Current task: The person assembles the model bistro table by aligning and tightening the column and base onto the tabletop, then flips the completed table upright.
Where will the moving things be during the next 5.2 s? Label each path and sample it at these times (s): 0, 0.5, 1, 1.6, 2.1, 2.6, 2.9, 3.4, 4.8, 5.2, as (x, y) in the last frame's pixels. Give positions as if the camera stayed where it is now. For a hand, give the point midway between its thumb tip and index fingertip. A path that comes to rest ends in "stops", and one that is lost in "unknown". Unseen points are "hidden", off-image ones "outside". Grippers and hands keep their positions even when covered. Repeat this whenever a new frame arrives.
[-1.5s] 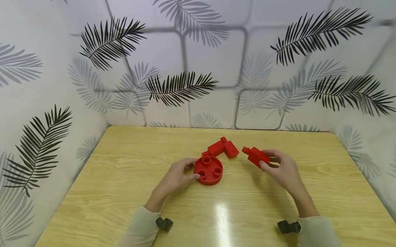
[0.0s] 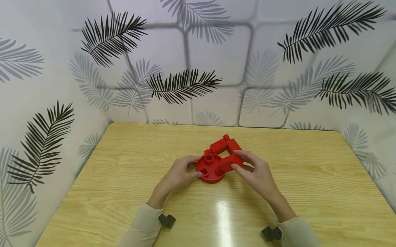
red square leg with threaded tip: (230, 163) (228, 164) (227, 167) (227, 170) (223, 172) (220, 172) (220, 171) (219, 169) (227, 169) (228, 170)
right hand: (231, 156) (229, 157) (227, 160) (226, 163) (226, 167) (220, 167) (218, 166) (220, 163) (225, 163) (224, 164)

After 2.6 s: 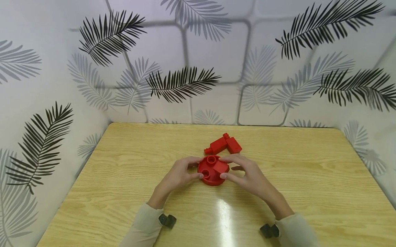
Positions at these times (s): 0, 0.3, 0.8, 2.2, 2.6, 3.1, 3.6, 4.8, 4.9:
red square leg with threaded tip: (220, 169) (220, 169) (219, 167) (227, 167) stops
left hand: (204, 164) (204, 164) (205, 164) (205, 165) (205, 165) (205, 165) (205, 165) (222, 164) (226, 163)
right hand: (219, 165) (218, 163) (220, 160) (225, 160) (224, 162) (225, 164) (225, 164) (237, 144) (237, 144)

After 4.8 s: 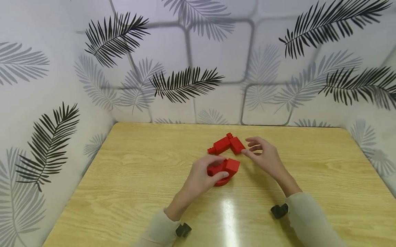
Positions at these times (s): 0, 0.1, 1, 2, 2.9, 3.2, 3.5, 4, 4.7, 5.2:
red square leg with threaded tip: (231, 168) (231, 168) (229, 172) (210, 169) (205, 169) stops
red square leg with threaded tip: (236, 145) (236, 145) (243, 145) (245, 157) (235, 164) (234, 162) (234, 162) (231, 162) (229, 166) (225, 167)
left hand: (225, 163) (229, 163) (229, 167) (214, 167) (207, 164) stops
right hand: (241, 144) (240, 144) (246, 141) (251, 145) (236, 152) (234, 155) (235, 155) (233, 156) (228, 160) (227, 162)

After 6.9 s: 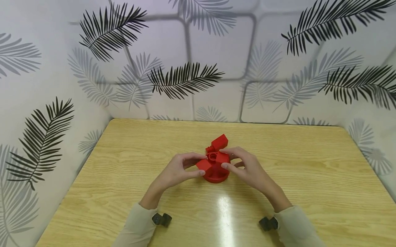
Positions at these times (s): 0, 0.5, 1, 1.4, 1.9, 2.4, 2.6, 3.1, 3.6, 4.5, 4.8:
red square leg with threaded tip: (222, 162) (222, 161) (225, 160) (228, 162) (229, 164) (229, 165) (229, 165) (227, 165) stops
left hand: (206, 162) (206, 162) (206, 162) (206, 162) (206, 162) (206, 162) (206, 162) (204, 162) (203, 161) (208, 158) (214, 158)
right hand: (220, 156) (221, 155) (227, 154) (228, 156) (226, 158) (228, 160) (228, 161) (226, 161) (226, 161) (230, 145) (229, 143)

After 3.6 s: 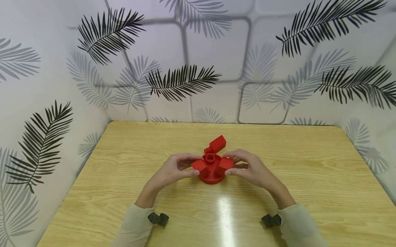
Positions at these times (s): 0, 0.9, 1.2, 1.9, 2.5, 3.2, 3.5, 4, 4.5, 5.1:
red square leg with threaded tip: (200, 167) (198, 165) (198, 165) (193, 164) (195, 164) (195, 160) (199, 153) (208, 147) (209, 146) (211, 148)
red square leg with threaded tip: (225, 165) (223, 166) (223, 166) (224, 163) (224, 164) (222, 168) (212, 170) (207, 167) stops
red square leg with threaded tip: (217, 144) (217, 144) (217, 144) (217, 143) (216, 144) (214, 145) (218, 144) (233, 138) (237, 139) (240, 147)
left hand: (201, 162) (206, 159) (213, 158) (224, 158) (226, 161) (224, 164) (220, 163) (212, 164) (214, 164) (209, 160)
right hand: (224, 162) (228, 146) (227, 143) (222, 140) (220, 140) (221, 143) (224, 141) (232, 136) (236, 139) (242, 144)

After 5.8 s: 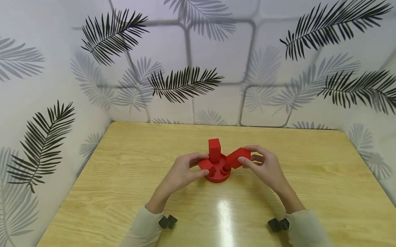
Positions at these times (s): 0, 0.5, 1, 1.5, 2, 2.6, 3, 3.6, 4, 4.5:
red square leg with threaded tip: (238, 158) (235, 159) (233, 161) (232, 162) (230, 164) (230, 166) (229, 167) (227, 167) stops
right hand: (239, 152) (237, 154) (236, 154) (235, 158) (234, 159) (230, 161) (230, 162) (226, 162) (224, 161) (222, 161)

